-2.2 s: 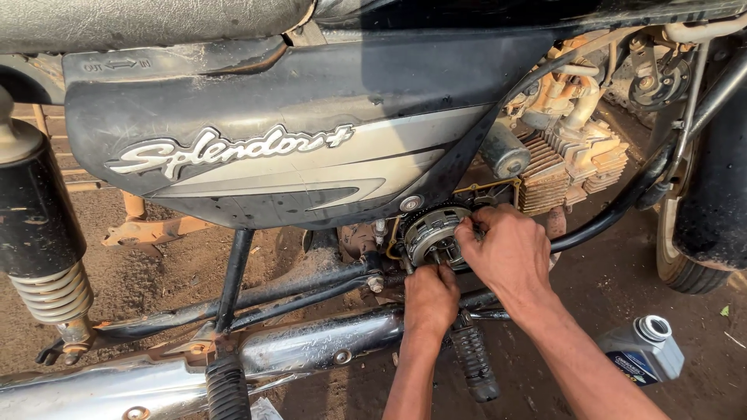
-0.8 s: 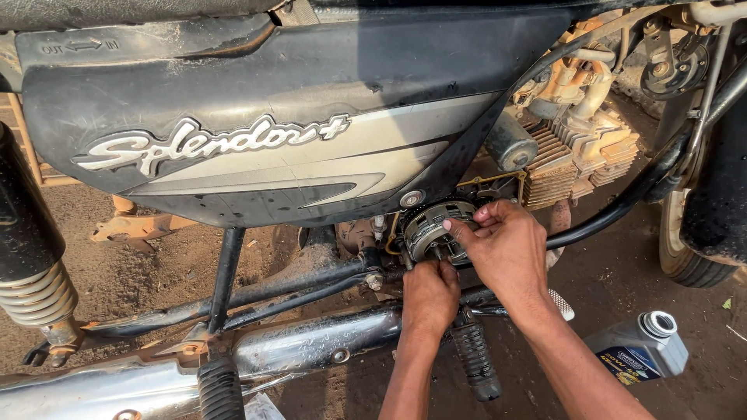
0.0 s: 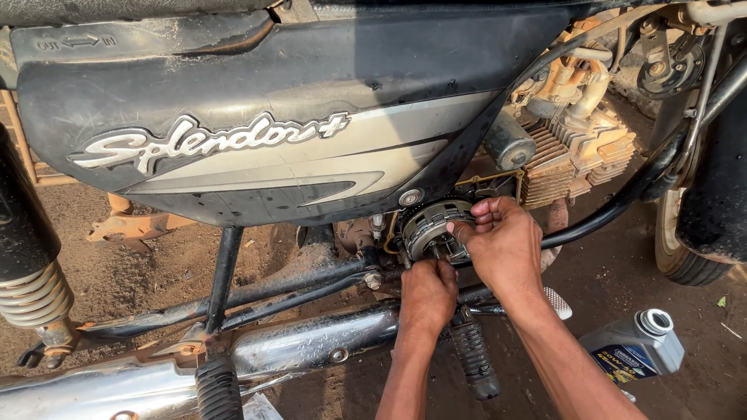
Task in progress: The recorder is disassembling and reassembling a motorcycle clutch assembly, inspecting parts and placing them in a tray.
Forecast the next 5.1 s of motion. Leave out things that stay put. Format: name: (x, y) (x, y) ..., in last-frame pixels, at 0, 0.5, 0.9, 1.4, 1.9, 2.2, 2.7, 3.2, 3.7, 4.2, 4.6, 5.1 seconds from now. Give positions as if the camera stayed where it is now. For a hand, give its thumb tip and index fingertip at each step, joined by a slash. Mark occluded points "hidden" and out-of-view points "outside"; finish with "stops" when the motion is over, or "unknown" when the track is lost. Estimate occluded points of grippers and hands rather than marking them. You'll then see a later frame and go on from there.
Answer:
right hand: (450, 225)/(475, 216) (454, 227)/(473, 219) (456, 226)/(473, 220) (456, 227)/(473, 218) (469, 221)/(476, 217) (474, 221)/(476, 217) (469, 217)/(476, 217) (477, 215)/(479, 215) (460, 247)/(474, 263) (463, 251)/(471, 260) (465, 247)/(473, 257) (466, 240)/(456, 253)

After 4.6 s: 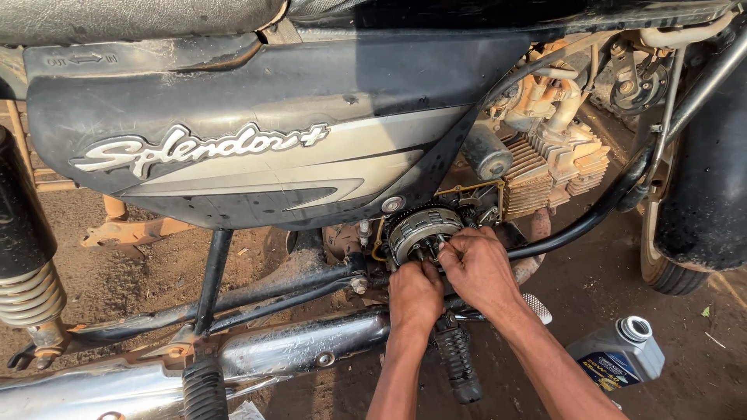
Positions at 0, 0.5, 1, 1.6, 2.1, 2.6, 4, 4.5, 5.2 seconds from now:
small metal bolt: (441, 240) (447, 250) (450, 257) (444, 248) (444, 250) (443, 261) (461, 300) (465, 300) (467, 295)
left hand: (429, 258)/(433, 283) (427, 259)/(427, 271) (411, 253)/(421, 276) (415, 254)/(424, 280) (414, 254)/(424, 281) (412, 256)/(423, 282) (418, 243)/(426, 276) stops
right hand: (445, 250)/(454, 260) (447, 244)/(437, 257) (449, 247)/(443, 257) (443, 239)/(433, 251) (442, 238)/(431, 251) (440, 238)/(431, 253) (423, 263)/(435, 277) (430, 261)/(435, 276) (428, 261)/(429, 275)

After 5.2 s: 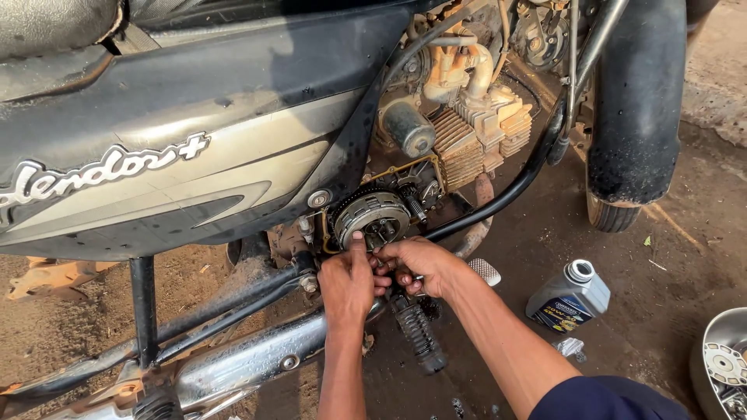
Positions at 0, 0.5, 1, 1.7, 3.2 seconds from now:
small metal bolt: (418, 278) hidden hidden (408, 252) hidden
left hand: (357, 232)/(377, 265) (357, 227)/(378, 264) (357, 229)/(379, 267) (349, 230)/(364, 263) (510, 416)/(632, 375)
right hand: (375, 252)/(379, 265) (373, 259)/(384, 263) (370, 254)/(384, 269) (418, 270)/(429, 278) (591, 419)/(566, 364)

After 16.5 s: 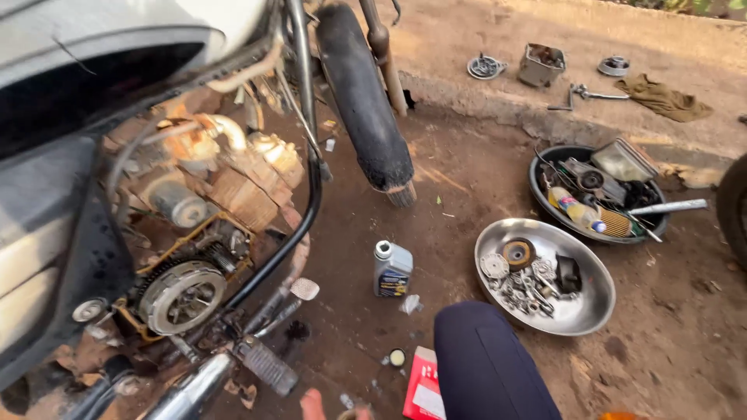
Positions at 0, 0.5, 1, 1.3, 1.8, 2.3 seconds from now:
dirty grey rag: hidden hidden (396, 289) (388, 375) hidden hidden

